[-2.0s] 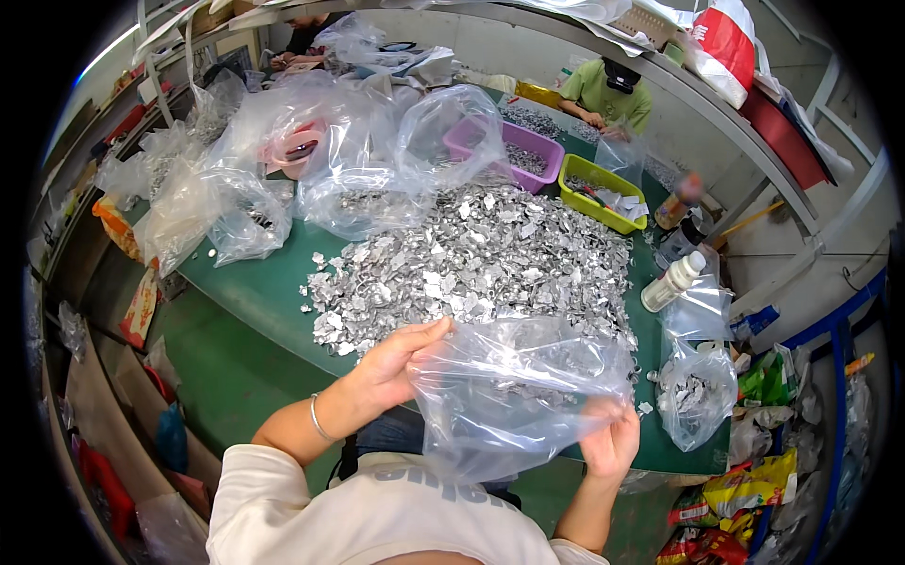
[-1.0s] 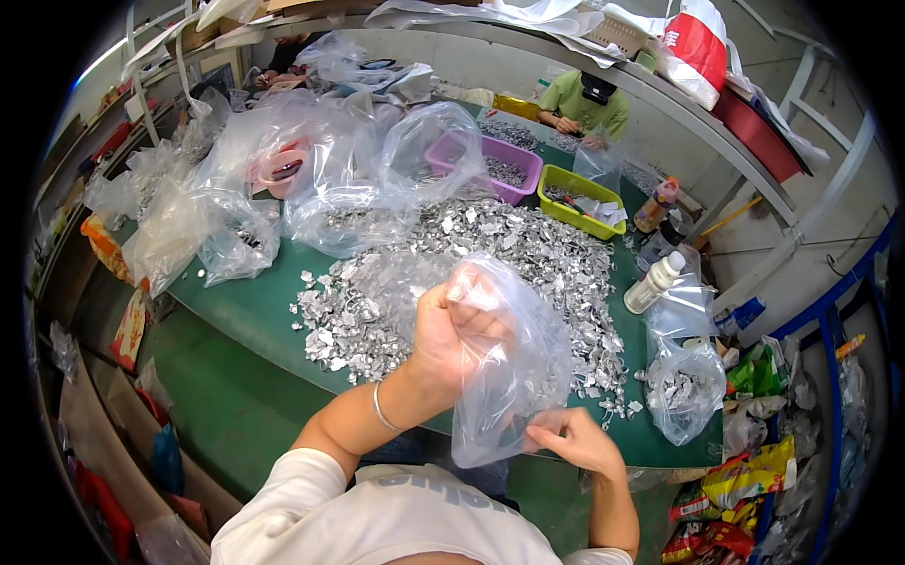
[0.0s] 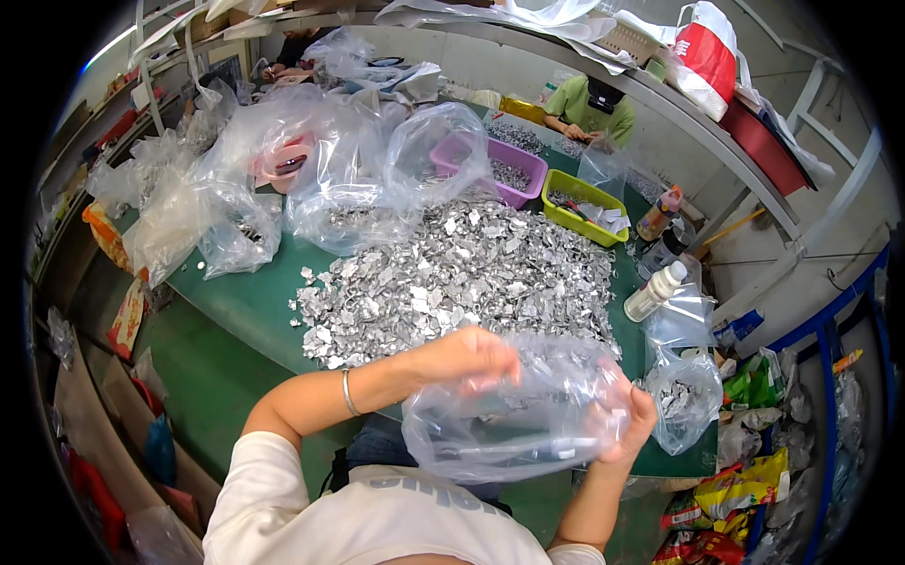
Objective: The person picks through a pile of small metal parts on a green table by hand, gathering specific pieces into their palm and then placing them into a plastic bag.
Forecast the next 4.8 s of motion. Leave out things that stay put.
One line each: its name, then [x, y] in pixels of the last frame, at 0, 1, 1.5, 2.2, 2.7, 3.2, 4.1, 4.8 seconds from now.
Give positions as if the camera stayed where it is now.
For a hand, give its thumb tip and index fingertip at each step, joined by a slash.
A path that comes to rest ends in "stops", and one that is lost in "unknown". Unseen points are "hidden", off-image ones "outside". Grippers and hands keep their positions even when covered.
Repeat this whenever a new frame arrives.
clear plastic bag: [516, 410] [546, 392] [556, 418] [550, 371] [532, 371] [560, 377] [541, 393] [571, 218]
left hand: [513, 356]/[516, 377] [451, 320]/[466, 349] [501, 414]/[496, 354] [489, 371]/[510, 315] [428, 328]/[438, 340] [465, 372]/[438, 307] [525, 355]/[539, 339] [547, 217]/[559, 169]
right hand: [630, 388]/[596, 354] [654, 408]/[658, 411] [622, 391]/[622, 386] [588, 383]/[597, 364] [593, 415]/[602, 390] [628, 410]/[634, 391] [461, 440]/[499, 392] [505, 263]/[513, 230]

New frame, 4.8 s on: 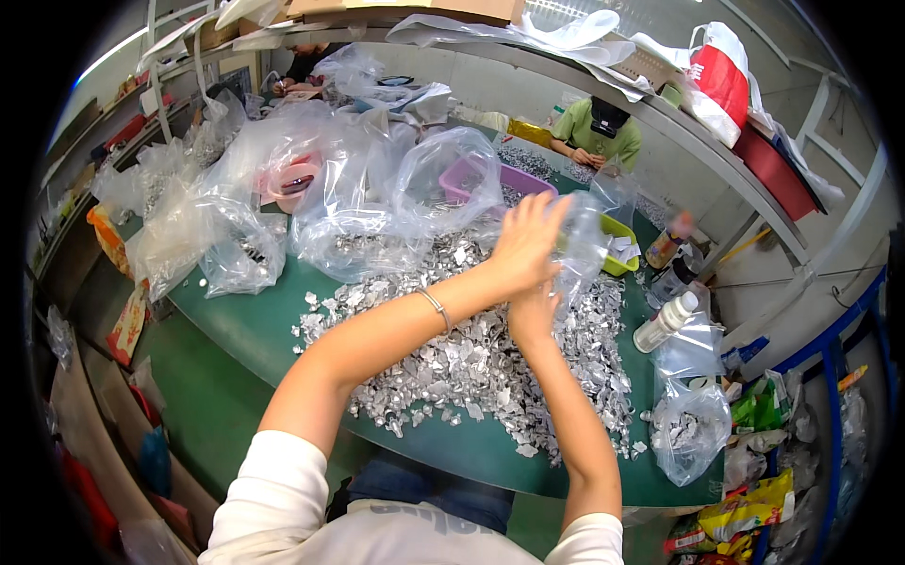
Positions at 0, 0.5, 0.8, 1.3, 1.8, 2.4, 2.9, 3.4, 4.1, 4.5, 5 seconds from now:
clear plastic bag: [577, 247] [548, 260] [542, 270] [539, 279] [539, 279] [539, 279] [539, 279] [534, 261] [519, 263] [523, 281] [523, 286]
left hand: [553, 248]/[566, 198] [493, 234]/[515, 209] [482, 258]/[498, 223] [438, 428]/[447, 412] [423, 435]/[436, 436] [433, 470]/[448, 468] [423, 453]/[439, 449] [426, 440]/[437, 431] [417, 441]/[427, 427] [433, 438]/[454, 418] [444, 434]/[463, 417]
right hand: [509, 293]/[516, 259] [546, 264]/[581, 257] [530, 306]/[539, 287] [461, 430]/[465, 414] [445, 446]/[451, 437] [442, 422]/[447, 405] [442, 428]/[445, 421] [548, 265]/[562, 246] [497, 292]/[485, 233] [514, 321]/[510, 279] [503, 410]/[513, 393]

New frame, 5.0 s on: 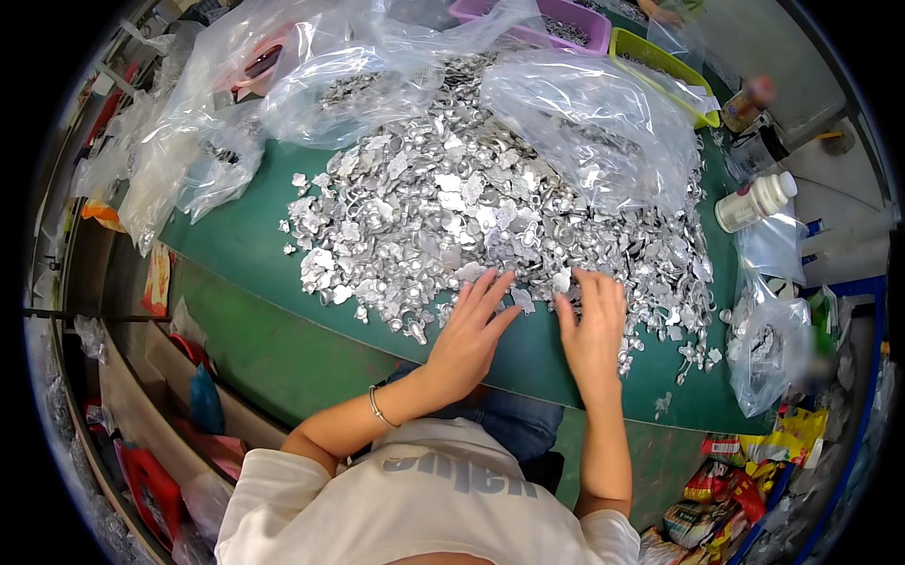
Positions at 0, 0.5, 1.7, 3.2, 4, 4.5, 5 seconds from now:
left hand: [488, 331]/[513, 309] [503, 340]/[524, 321] [570, 337]/[604, 314] [530, 384]/[551, 365] [532, 395]/[553, 365] [531, 399]/[564, 384] [533, 391]/[554, 371]
right hand: [565, 299]/[579, 277] [556, 315]/[567, 284] [624, 355]/[633, 346] [581, 382]/[589, 363] [586, 396]/[599, 383] [599, 379]/[610, 363] [665, 385]/[660, 354]

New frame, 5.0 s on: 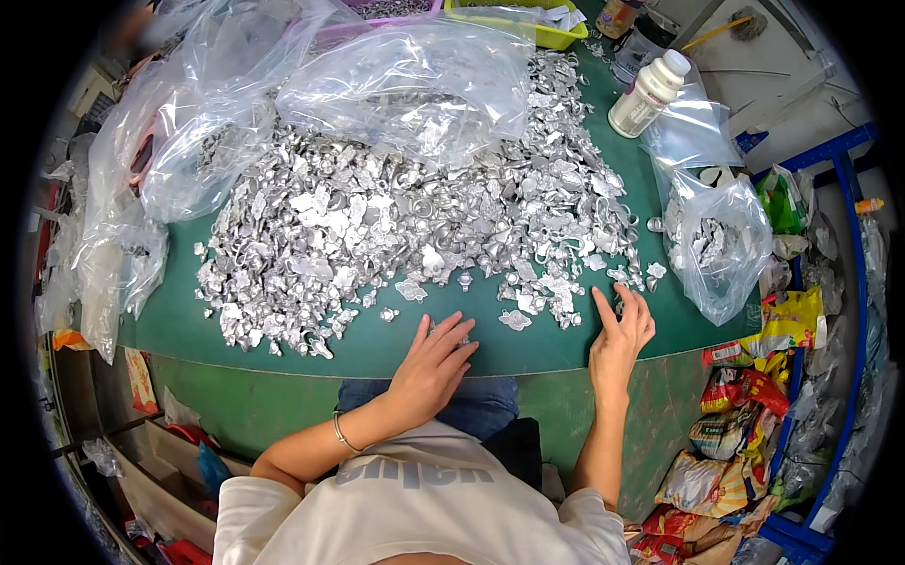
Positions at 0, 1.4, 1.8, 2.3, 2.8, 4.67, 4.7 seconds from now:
handful of small metal parts: [461, 340] [436, 346] [432, 341] [432, 343] [459, 348] [419, 384] [426, 382]
left hand: [462, 369]/[474, 343] [451, 378]/[459, 349] [448, 366]/[458, 348] [407, 370]/[415, 345] [437, 369]/[453, 341] [433, 352]/[478, 375] [435, 353]/[478, 375]
right hand: [610, 321]/[591, 290] [470, 383]/[470, 351] [519, 324]/[519, 302] [610, 304]/[616, 299] [491, 339]/[494, 331] [429, 432]/[420, 414] [427, 433]/[418, 416]

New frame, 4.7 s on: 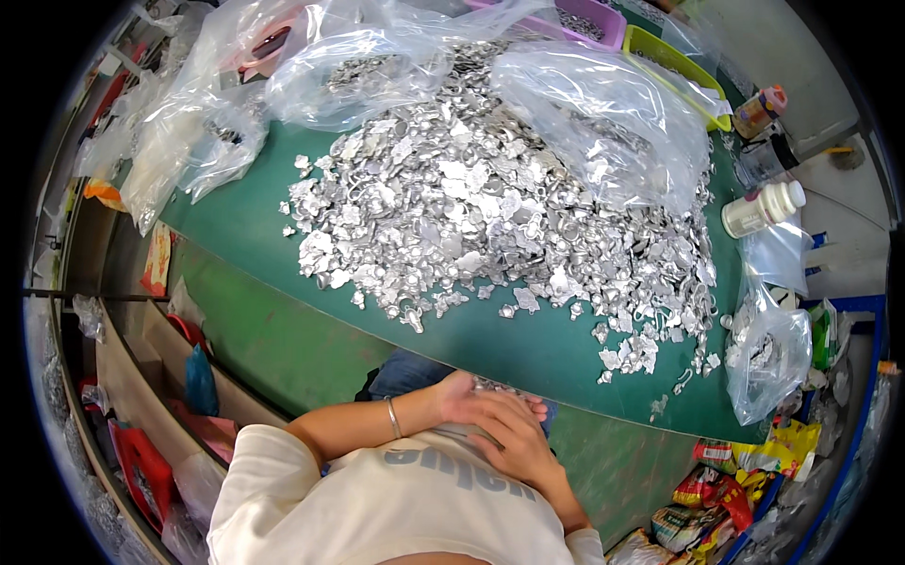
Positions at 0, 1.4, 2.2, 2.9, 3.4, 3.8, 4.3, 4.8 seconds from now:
handful of small metal parts: [489, 386] [437, 398] [425, 401] [443, 397] [428, 397] [425, 388] [417, 373] [420, 369]
left hand: [504, 361]/[537, 395] [446, 366]/[469, 381] [441, 373]/[463, 374] [455, 373]/[478, 369] [444, 369]/[469, 361] [433, 355]/[462, 337] [420, 334]/[441, 307] [423, 332]/[451, 320]
right hand: [473, 434]/[473, 415] [497, 334]/[510, 319] [477, 333]/[463, 323] [528, 329]/[536, 303] [446, 278]/[441, 234] [482, 310]/[466, 289] [465, 297]/[458, 264] [542, 332]/[539, 319]

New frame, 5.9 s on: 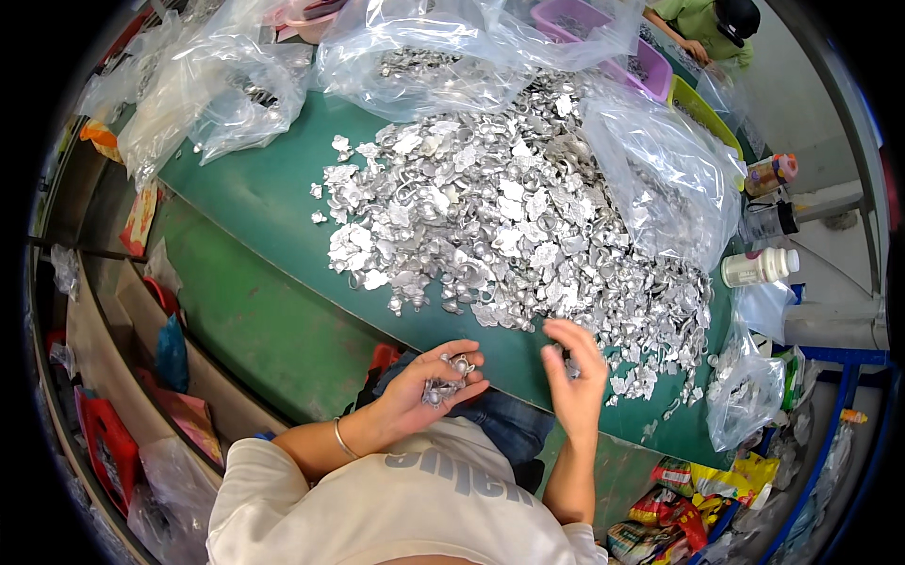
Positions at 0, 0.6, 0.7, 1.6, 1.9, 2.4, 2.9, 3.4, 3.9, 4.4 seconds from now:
handful of small metal parts: [445, 384] [485, 371] [475, 378] [468, 377] [459, 378] [460, 376] [448, 370] [449, 366] [457, 377] [457, 377]
left hand: [460, 370]/[475, 345] [490, 340]/[509, 336] [489, 344]/[506, 346] [488, 344]/[501, 346] [480, 346]/[492, 347] [479, 344]/[492, 345] [466, 337]/[480, 336] [464, 333]/[478, 331] [478, 351]/[499, 343] [476, 352]/[494, 342]
right hand: [542, 349]/[550, 327] [527, 358]/[532, 342] [552, 337]/[565, 316] [529, 330]/[552, 298] [511, 342]/[513, 320] [544, 308]/[563, 280] [494, 313]/[513, 276] [493, 327]/[493, 302] [545, 353]/[545, 335] [535, 336]/[535, 320]

